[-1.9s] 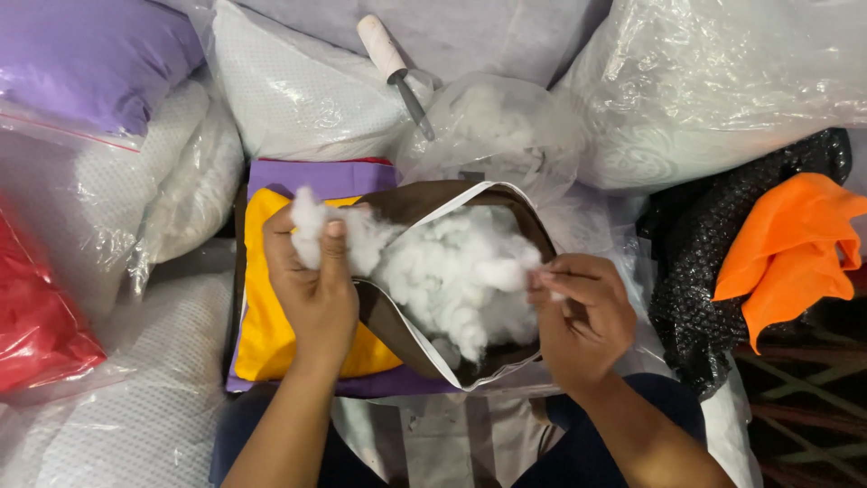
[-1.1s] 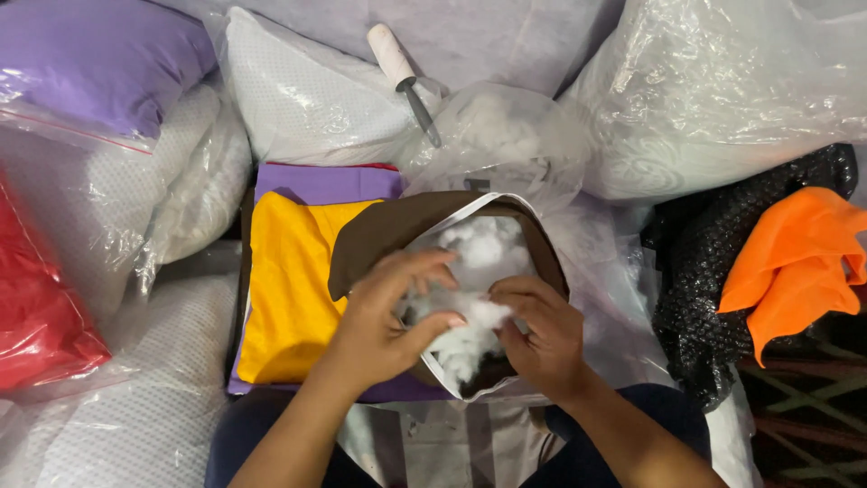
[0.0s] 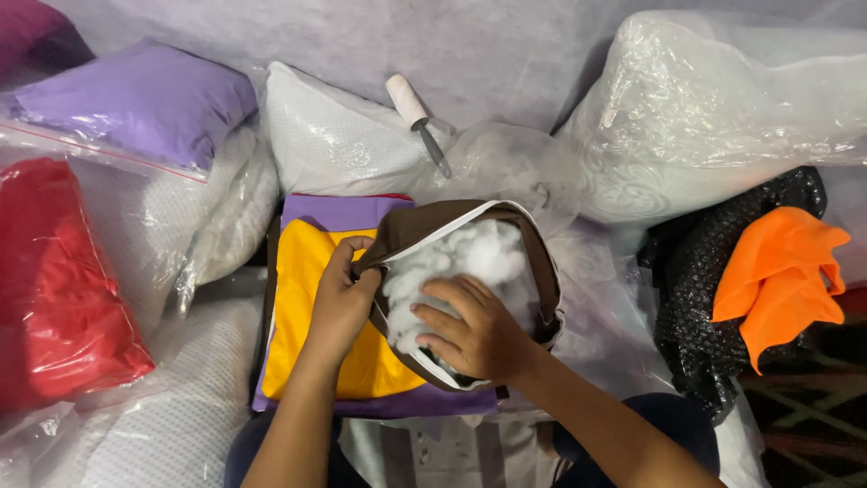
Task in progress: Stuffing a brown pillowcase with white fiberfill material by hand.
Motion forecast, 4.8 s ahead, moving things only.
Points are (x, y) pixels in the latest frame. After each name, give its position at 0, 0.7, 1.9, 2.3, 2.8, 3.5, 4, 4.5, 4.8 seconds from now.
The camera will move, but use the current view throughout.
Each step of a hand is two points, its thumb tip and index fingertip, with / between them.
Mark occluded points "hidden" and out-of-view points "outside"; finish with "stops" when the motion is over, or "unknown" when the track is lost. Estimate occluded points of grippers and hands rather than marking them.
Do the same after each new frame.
brown zippered pillowcase: (458, 291) (456, 297) (455, 286) (471, 307) (486, 297) (468, 285) (473, 267) (454, 282) (454, 282)
clump of white fiberfill: hidden hidden hidden hidden hidden hidden (519, 190) (598, 224) (509, 253)
left hand: (372, 273)/(378, 245) (369, 258)/(374, 241) (469, 313)/(465, 250) (501, 337)/(510, 301) (502, 337)/(509, 287) (436, 328)/(437, 322) (430, 303)/(448, 287) (430, 297)/(442, 272) (452, 353)/(397, 224)
right hand: (416, 336)/(409, 307) (470, 281)/(462, 260) (533, 309)/(554, 284) (528, 338)/(538, 308) (579, 287)/(578, 270) (478, 216)/(491, 190) (538, 189)/(543, 180) (628, 218)/(628, 203) (536, 266)/(556, 235)

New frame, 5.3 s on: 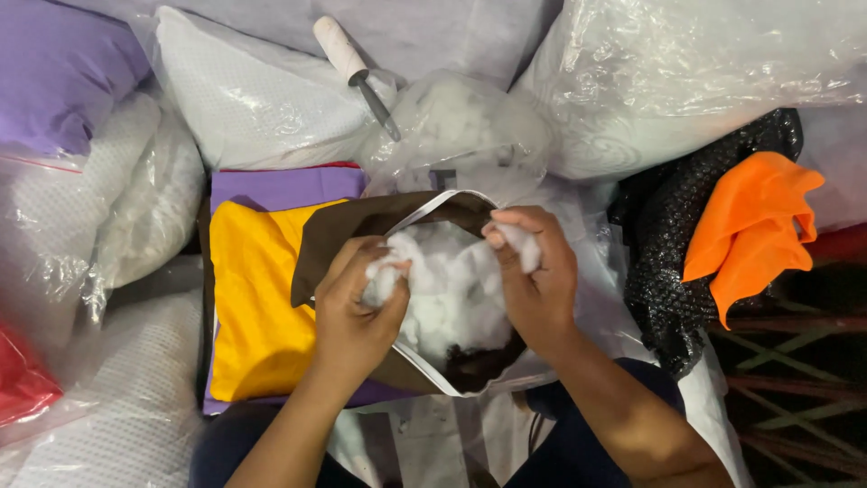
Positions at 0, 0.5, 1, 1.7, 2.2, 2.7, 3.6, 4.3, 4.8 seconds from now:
clump of white fiberfill: (447, 264) (454, 270) (480, 274) (411, 266) (406, 260) (420, 266) (428, 271) (434, 277) (435, 269)
left hand: (406, 271)/(406, 264) (449, 296)/(428, 276) (480, 334)/(431, 256) (406, 285)/(408, 245) (420, 268)/(398, 239) (438, 284)/(419, 250) (435, 296)/(438, 285) (424, 295)/(424, 286) (416, 281)/(419, 279)
right hand: (494, 234)/(492, 216) (484, 248)/(474, 232) (534, 276)/(541, 257) (593, 368)/(581, 319) (455, 370)/(442, 360) (438, 321)/(463, 264) (466, 288)/(452, 280) (468, 294)/(473, 281) (484, 274)/(478, 281)

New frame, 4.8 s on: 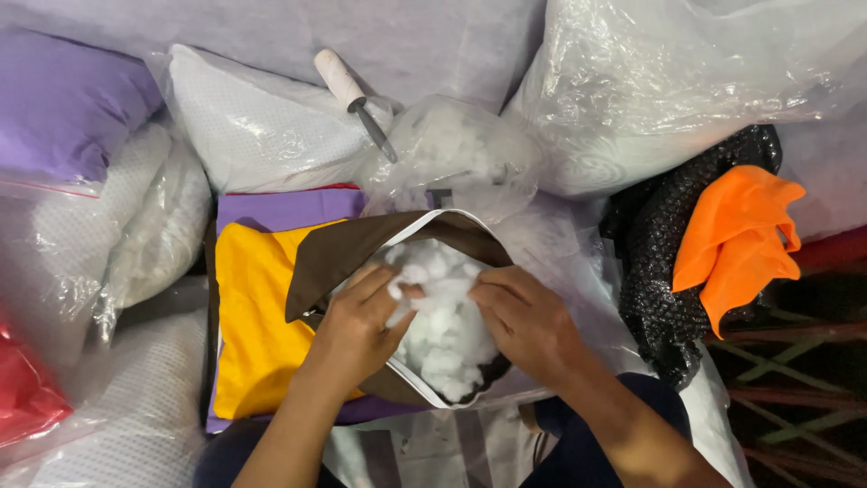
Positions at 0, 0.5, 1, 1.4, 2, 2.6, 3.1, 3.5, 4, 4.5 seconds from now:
clump of white fiberfill: (431, 285) (430, 287) (420, 292) (423, 298) (400, 305) (344, 316) (389, 308) (384, 304) (393, 307) hidden
left hand: (414, 296)/(416, 295) (428, 313)/(418, 298) (381, 321)/(402, 289) (414, 311)/(417, 270) (373, 304)/(371, 268) (294, 336)/(265, 292) (368, 335)/(340, 291) (349, 326)/(314, 291) (323, 354)/(309, 299) (298, 297)/(323, 289)
right hand: (478, 289)/(472, 296) (453, 300)/(452, 291) (479, 272)/(467, 276) (442, 316)/(440, 306) (452, 308)/(447, 319) (437, 312)/(430, 285) (469, 304)/(455, 316) (464, 288)/(453, 291) (423, 313)/(405, 308) (387, 314)/(368, 308)

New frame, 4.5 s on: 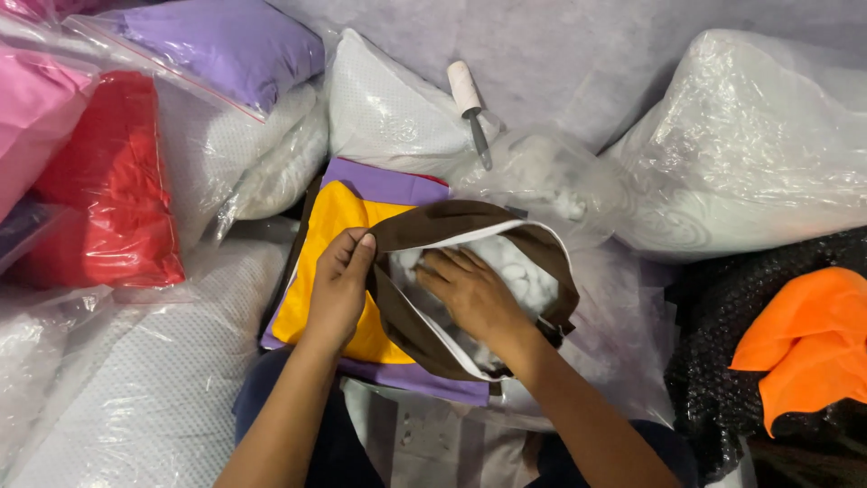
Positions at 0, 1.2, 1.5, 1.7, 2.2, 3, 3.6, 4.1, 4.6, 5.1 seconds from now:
brown zippered pillowcase: (470, 287) (441, 281) (468, 268) (473, 273) (475, 283) (471, 287) (457, 288) (475, 283) (470, 280) (458, 290)
left hand: (363, 240)/(385, 243) (334, 213)/(340, 216) (310, 155)/(314, 164) (367, 183)/(363, 196) (320, 189)/(324, 199) (378, 254)/(378, 222) (452, 291)/(430, 270) (414, 258)/(401, 248) (394, 239)/(390, 235) (448, 275)/(451, 265)
right hand: (428, 283)/(414, 273) (553, 303)/(559, 288) (675, 259)/(671, 255) (605, 267)/(618, 250) (641, 265)/(682, 237) (575, 307)/(600, 264) (479, 315)/(474, 272) (593, 295)/(584, 284) (582, 287)/(599, 265) (479, 295)/(470, 271)

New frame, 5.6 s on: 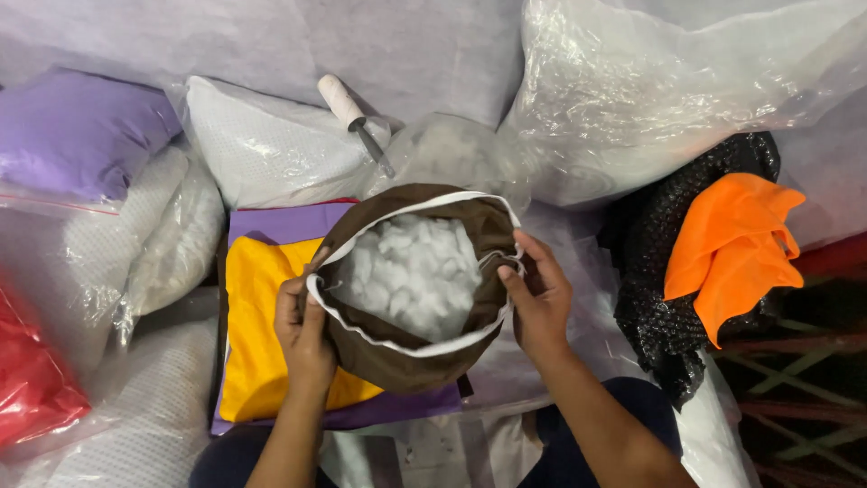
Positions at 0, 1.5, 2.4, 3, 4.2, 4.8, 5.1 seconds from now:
brown zippered pillowcase: (413, 287) (411, 327) stops
clump of white fiberfill: hidden hidden (482, 196) (498, 231) (339, 272) (370, 272) (362, 270)
left hand: (317, 287)/(324, 286) (252, 279)/(278, 259) (275, 271)/(288, 253) (420, 302)/(352, 195) (343, 282)/(339, 235) (381, 288)/(369, 241) (354, 281)/(356, 241)
right hand: (496, 271)/(513, 236) (469, 199)/(475, 190) (508, 207)/(510, 186) (532, 242)/(538, 204) (428, 279)/(444, 234) (416, 322)/(442, 244) (446, 288)/(443, 266)

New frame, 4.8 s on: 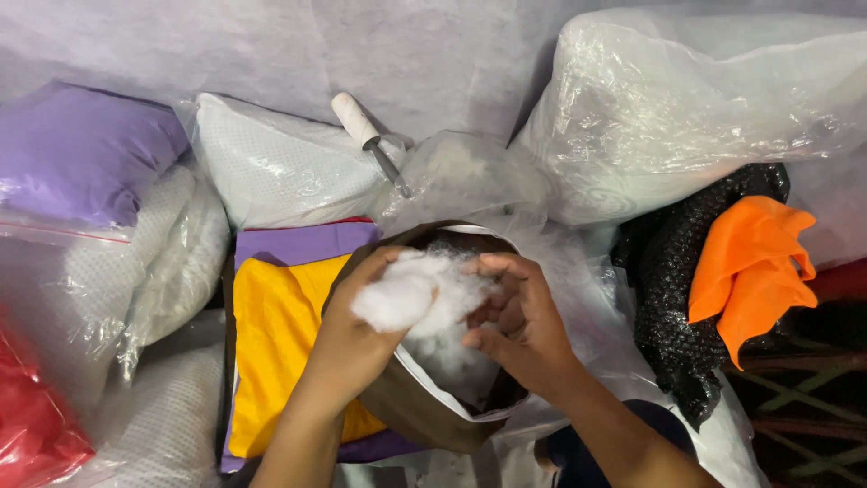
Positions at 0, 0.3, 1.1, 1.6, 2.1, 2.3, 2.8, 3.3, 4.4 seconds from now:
clump of white fiberfill: (413, 291) (403, 289) (384, 279) (431, 290) (409, 291) (410, 298) (453, 318) (427, 274) (461, 309)
left hand: (426, 309)/(411, 258) (400, 303)/(402, 260) (387, 297)/(374, 239) (394, 311)/(405, 252) (384, 320)/(391, 270) (382, 319)/(387, 274) (425, 344)/(453, 287) (390, 297)/(394, 252) (430, 309)/(436, 321)
right hand: (465, 345)/(488, 261) (485, 304)/(485, 282) (456, 298)/(461, 261) (527, 276)/(556, 243) (441, 367)/(426, 343) (441, 361)/(429, 354) (492, 332)/(480, 305) (518, 282)/(509, 278) (510, 291)/(491, 283)

